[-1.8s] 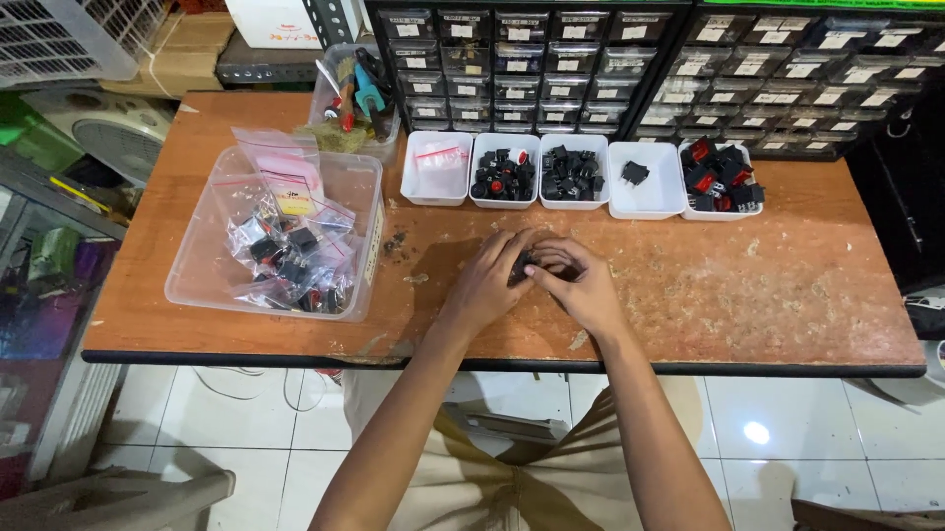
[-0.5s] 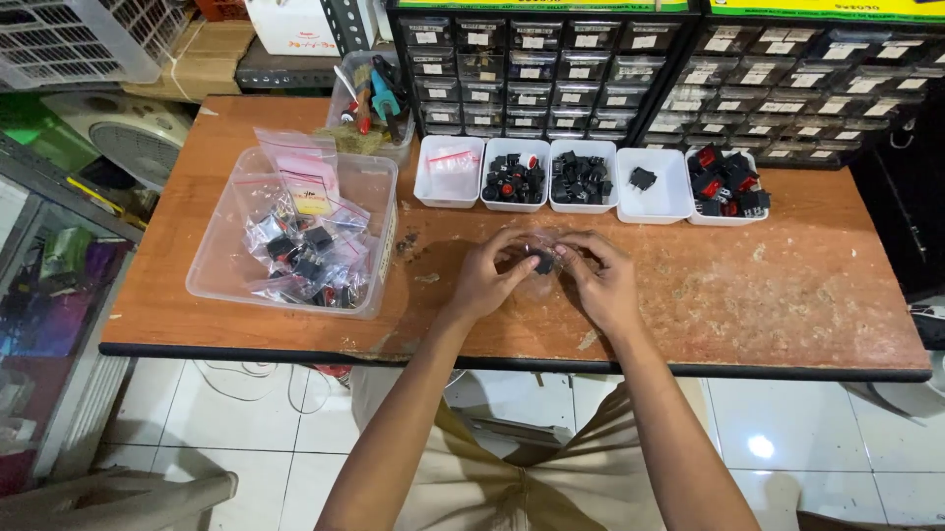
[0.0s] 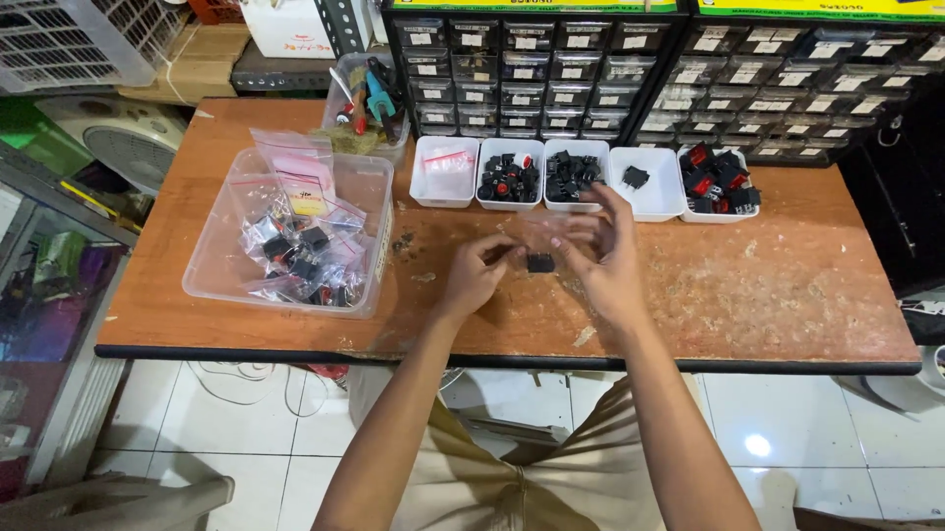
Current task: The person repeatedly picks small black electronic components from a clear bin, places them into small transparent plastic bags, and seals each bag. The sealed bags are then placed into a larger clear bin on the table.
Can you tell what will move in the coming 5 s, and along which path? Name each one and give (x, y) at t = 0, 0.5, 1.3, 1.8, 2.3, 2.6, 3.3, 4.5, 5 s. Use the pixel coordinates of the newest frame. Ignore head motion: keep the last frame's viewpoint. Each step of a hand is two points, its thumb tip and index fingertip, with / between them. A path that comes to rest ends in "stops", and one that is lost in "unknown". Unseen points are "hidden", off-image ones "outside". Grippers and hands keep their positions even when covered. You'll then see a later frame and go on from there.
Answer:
left hand: (519, 256)/(521, 248) (525, 254)/(512, 234) (523, 277)/(513, 228) (524, 281)/(517, 232) (529, 283)/(521, 236) (532, 267)/(528, 241) (530, 257)/(529, 246) (529, 270)/(522, 241) (529, 264)/(530, 243)
right hand: (552, 240)/(592, 186) (546, 261)/(550, 243) (540, 273)/(551, 239) (538, 278)/(552, 237) (539, 281)/(551, 241) (536, 273)/(547, 244) (538, 266)/(537, 259) (536, 260)/(535, 252) (547, 261)/(544, 254)

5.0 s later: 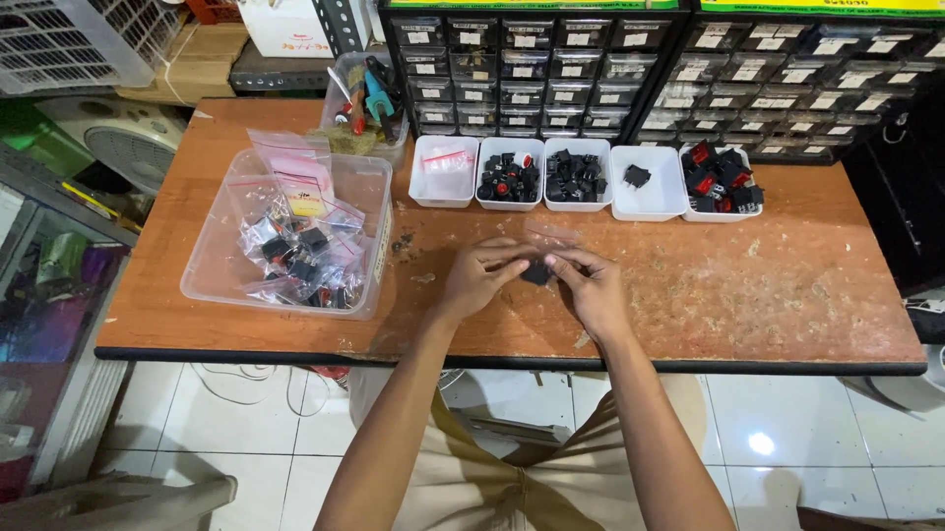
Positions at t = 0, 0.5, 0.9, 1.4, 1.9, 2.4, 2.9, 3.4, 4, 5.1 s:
small clear zip bag with black switch: (540, 260) (535, 255) (537, 257) (537, 259) (539, 262) (541, 264) (537, 263) (539, 270) (536, 277) (533, 283)
right hand: (547, 260)/(544, 254) (549, 257)/(546, 250) (543, 261)/(543, 252) (537, 271)/(537, 254) (538, 259)/(539, 252) (533, 270)/(534, 259) (531, 260)/(534, 251) (532, 254)/(533, 247) (546, 248)/(542, 237) (528, 258)/(531, 249)

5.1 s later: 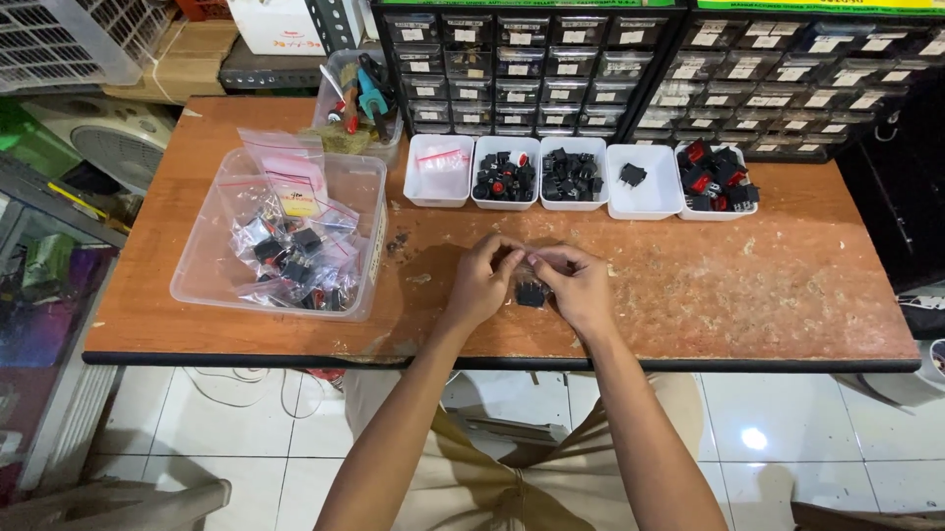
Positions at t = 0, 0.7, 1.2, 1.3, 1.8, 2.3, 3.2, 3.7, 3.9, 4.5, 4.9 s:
small clear zip bag with black switch: (530, 285) (530, 264) (519, 252) (516, 249) (522, 249) (515, 252) (517, 270) (526, 275) (528, 277) (454, 257) (289, 235)
left hand: (524, 252)/(525, 249) (526, 257)/(509, 222) (507, 251)/(516, 246) (506, 249)/(514, 236) (529, 269)/(521, 234) (531, 270)/(524, 233) (526, 261)/(526, 232) (519, 259)/(513, 232) (519, 256)/(517, 238) (430, 243)/(435, 219) (260, 228)/(251, 195)
right hand: (526, 259)/(528, 250) (559, 244)/(552, 235) (540, 261)/(541, 249) (544, 257)/(542, 248) (538, 271)/(544, 246) (534, 272)/(539, 247) (531, 265)/(532, 256) (528, 264)/(534, 251) (542, 250)/(542, 248) (554, 250)/(546, 253) (551, 254)/(546, 255)

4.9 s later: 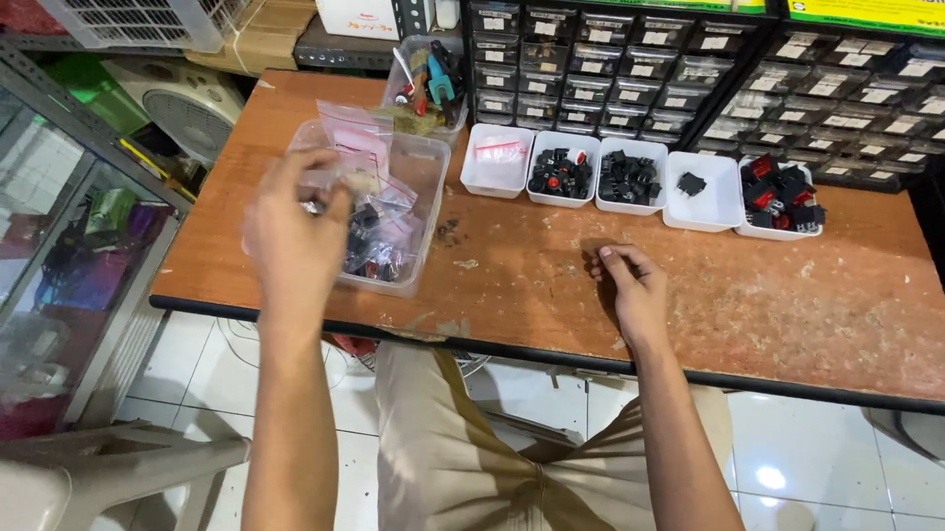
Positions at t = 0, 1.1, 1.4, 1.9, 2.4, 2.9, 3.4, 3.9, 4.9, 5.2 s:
small clear zip bag: hidden hidden (547, 196) (586, 254) (568, 286) (564, 264) (579, 273) (566, 261) (568, 243) (573, 239)
left hand: (338, 191)/(335, 158) (506, 180)/(508, 181) (539, 200)/(544, 186) (562, 259)/(581, 238) (583, 264)/(584, 256) (568, 237)/(564, 237) (579, 256)/(579, 255) (553, 238)/(542, 240) (578, 267)/(571, 254) (583, 276)/(580, 260)
right hand: (603, 252)/(597, 253) (603, 252)/(594, 254) (608, 250)/(600, 238) (597, 259)/(623, 230) (586, 263)/(586, 257) (591, 260)/(585, 265) (584, 264)/(582, 256) (606, 255)/(601, 253) (579, 269)/(584, 268) (571, 278)/(577, 273)

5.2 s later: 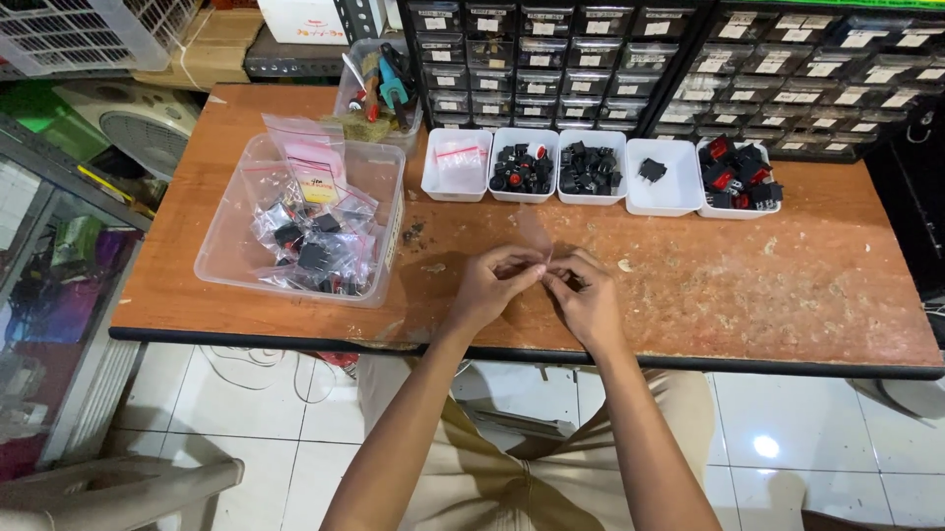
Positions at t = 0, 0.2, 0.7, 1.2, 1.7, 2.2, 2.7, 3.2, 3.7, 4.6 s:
small clear zip bag: (533, 236) (545, 241) (551, 238) (549, 236) (538, 258) (519, 248) (539, 249) (527, 240) (523, 256) (539, 271)
left hand: (545, 272)/(543, 256) (544, 267)/(544, 257) (544, 267)/(547, 257) (545, 272)/(546, 258) (541, 269)/(539, 256) (544, 262)/(539, 276) (551, 269)/(539, 275) (524, 261)/(525, 247) (551, 275)/(549, 259) (533, 260)/(532, 253)
right hand: (535, 274)/(541, 269) (536, 274)/(542, 270) (540, 276)/(544, 269) (546, 276)/(551, 261) (548, 272)/(548, 267) (546, 269)/(548, 267) (561, 263)/(565, 260) (545, 274)/(549, 266) (536, 293)/(539, 272) (548, 289)/(536, 264)

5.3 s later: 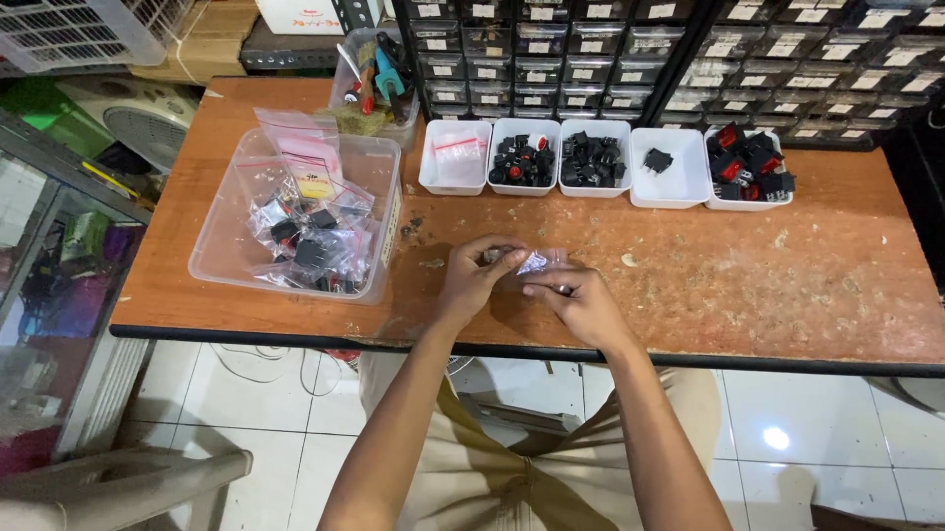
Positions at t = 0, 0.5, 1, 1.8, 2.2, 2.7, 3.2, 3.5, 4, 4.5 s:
small clear zip bag: (537, 264) (525, 252) (532, 256) (533, 240) (536, 237) (537, 235) (537, 236) (537, 240) (539, 247) (541, 248)
black rocker switch: (657, 159) (657, 159) (657, 159) (657, 159) (657, 161) (660, 154) (574, 232) (571, 235) (580, 231) (561, 242)
left hand: (530, 254)/(528, 243) (492, 231)/(491, 223) (548, 276)/(535, 218) (551, 259)/(533, 209) (557, 255)/(539, 215) (557, 254)/(537, 212) (553, 257)/(533, 210) (552, 260)/(538, 214) (556, 265)/(545, 219) (559, 265)/(549, 223)
right hand: (526, 290)/(519, 284) (539, 282)/(535, 266) (543, 267)/(537, 261) (563, 253)/(565, 222) (659, 174)/(654, 158) (679, 161)/(665, 159) (586, 245)/(587, 208) (578, 246)/(581, 227) (579, 244)/(591, 212) (563, 249)/(574, 230)

